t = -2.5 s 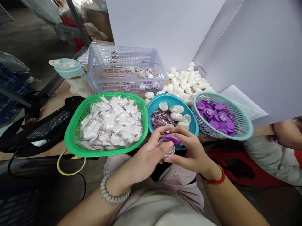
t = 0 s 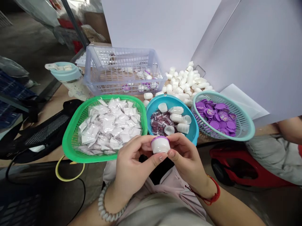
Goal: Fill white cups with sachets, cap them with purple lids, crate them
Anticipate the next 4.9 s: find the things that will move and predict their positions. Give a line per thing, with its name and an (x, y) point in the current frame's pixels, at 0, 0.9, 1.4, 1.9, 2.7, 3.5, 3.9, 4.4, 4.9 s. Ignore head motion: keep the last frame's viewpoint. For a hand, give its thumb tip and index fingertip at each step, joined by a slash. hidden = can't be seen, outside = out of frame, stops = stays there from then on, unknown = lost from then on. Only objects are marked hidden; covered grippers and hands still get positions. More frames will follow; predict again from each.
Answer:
white plastic cup: (161, 146) hidden hidden (128, 71) stops
white plastic cup: hidden hidden hidden hidden hidden hidden (192, 132) (194, 137) (193, 140)
white sachet: hidden hidden hidden hidden (162, 125) (188, 125) (194, 131) (194, 138) (194, 140)
left hand: (165, 151)/(158, 141) (104, 128)/(80, 81) unknown
right hand: (166, 152)/(165, 143) (117, 72)/(114, 50) (76, 86)/(79, 76) (134, 88)/(134, 76) (168, 131)/(171, 130) (191, 125)/(189, 124) (201, 130)/(195, 132) (223, 125)/(211, 122) (221, 137)/(225, 133)

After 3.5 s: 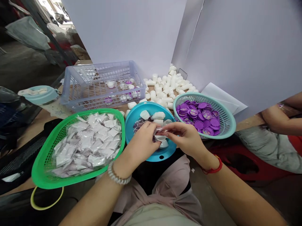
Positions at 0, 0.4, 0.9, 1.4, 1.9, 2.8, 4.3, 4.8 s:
white plastic cup: hidden (163, 140) (162, 146) (158, 150) (145, 157) (136, 158) (136, 80) hidden
white sachet: (160, 132) (164, 138) (162, 146) (158, 149) hidden hidden hidden hidden
purple lid: hidden hidden hidden (175, 136) (147, 148) (137, 148) hidden hidden
left hand: (157, 139)/(161, 131) (162, 142)/(165, 133) (159, 153)/(165, 143) (157, 158)/(158, 150) (154, 167)/(138, 139) (138, 163)/(134, 150) (90, 152)/(101, 147) (90, 151)/(97, 153)
right hand: (164, 133)/(162, 132) (169, 138)/(164, 140) (206, 125)/(195, 123) (183, 144)/(177, 141) (154, 165)/(144, 159) (133, 178)/(142, 149) (134, 78)/(136, 75) (139, 98)/(137, 97)

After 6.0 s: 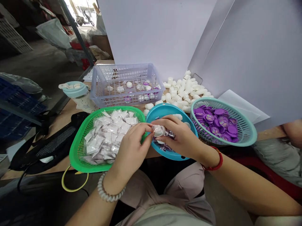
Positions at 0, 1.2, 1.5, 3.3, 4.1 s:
white plastic cup: (159, 131) (145, 134) (149, 134) (158, 142) (168, 146)
white sachet: (156, 130) (145, 133) (149, 133) (159, 141) (169, 145)
dark red sachet: hidden hidden (156, 136) (159, 141) (169, 145)
left hand: (152, 133)/(155, 135) (151, 131)/(146, 127) (153, 132)/(154, 126) (167, 141)/(163, 127) (177, 145)/(171, 130)
right hand: (158, 135)/(152, 123) (170, 126)/(170, 126) (158, 133)/(158, 134) unknown

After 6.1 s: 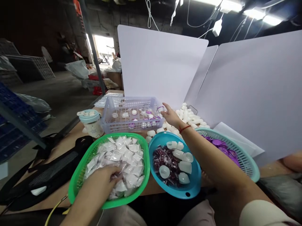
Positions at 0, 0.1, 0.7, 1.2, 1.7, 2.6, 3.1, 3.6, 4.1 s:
white sachet: hidden hidden (140, 164) (168, 170) (177, 168) (186, 178) (184, 181) hidden hidden
dark red sachet: hidden hidden (163, 151) (168, 161) (178, 162) (182, 174) (185, 181) hidden hidden
white plastic cup: hidden hidden hidden hidden hidden (186, 181) (183, 186) (186, 188) (187, 184)
purple lid: hidden hidden hidden hidden hidden hidden hidden (218, 145) (196, 179)
left hand: (115, 176)/(121, 172) (113, 178)/(121, 175) (140, 162)/(136, 158) (171, 166)/(165, 167) (164, 164)/(167, 169) (188, 187)/(189, 180) (189, 194)/(187, 188) (194, 200)/(191, 189) (198, 199)/(183, 181)
right hand: (162, 113)/(160, 105) (161, 113)/(159, 105) (165, 154)/(161, 152) (170, 174)/(167, 157) (179, 168)/(177, 160) (206, 176)/(200, 159) (211, 158)/(206, 152) (216, 150)/(210, 143) (199, 212)/(205, 175)

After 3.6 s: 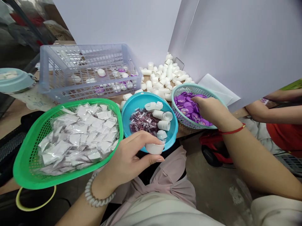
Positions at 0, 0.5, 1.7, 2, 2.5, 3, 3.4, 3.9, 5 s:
white plastic cup: (155, 148) (153, 145) (146, 159) (146, 159) (143, 155) (143, 141) (135, 142) (121, 71) hidden
purple lid: (198, 99) (162, 139) (140, 148) (141, 150) (141, 147) (139, 133) (133, 134) hidden hidden
left hand: (162, 156)/(160, 147) (164, 157)/(148, 143) (149, 157)/(151, 138) (149, 154)/(151, 139) (147, 147)/(145, 136) (145, 148)/(137, 135) (140, 146)/(135, 136) (91, 145)/(99, 134) (110, 127)/(109, 133)
right hand: (196, 104)/(190, 98) (162, 170)/(173, 132) (140, 176)/(140, 148) (138, 171)/(138, 152) (136, 164)/(136, 146) (143, 148)/(145, 130) (136, 147)/(136, 134) (125, 77)/(121, 68) (122, 137)/(129, 134)

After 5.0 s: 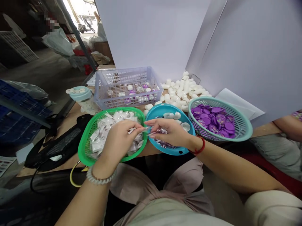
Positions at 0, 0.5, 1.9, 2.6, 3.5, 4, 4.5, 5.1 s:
white sachet: (141, 130) (201, 125) (175, 133) hidden hidden hidden hidden hidden
white plastic cup: hidden (180, 140) (175, 133) (180, 137) (179, 136) (170, 135) (153, 102) hidden
purple lid: hidden hidden hidden (181, 134) (177, 129) (168, 129) (152, 98) hidden
left hand: (142, 127)/(141, 132) (181, 144)/(180, 137) (183, 126)/(179, 125) (181, 133)/(185, 126) (181, 140)/(177, 131) (172, 137)/(168, 137) (131, 137)/(132, 125) (116, 138)/(120, 135)
right hand: (151, 135)/(156, 134) (203, 129)/(204, 121) (201, 126)/(198, 122) (177, 141)/(179, 129) (185, 140)/(178, 132) (174, 140)/(171, 133) (153, 103)/(151, 96) (159, 110)/(157, 107)

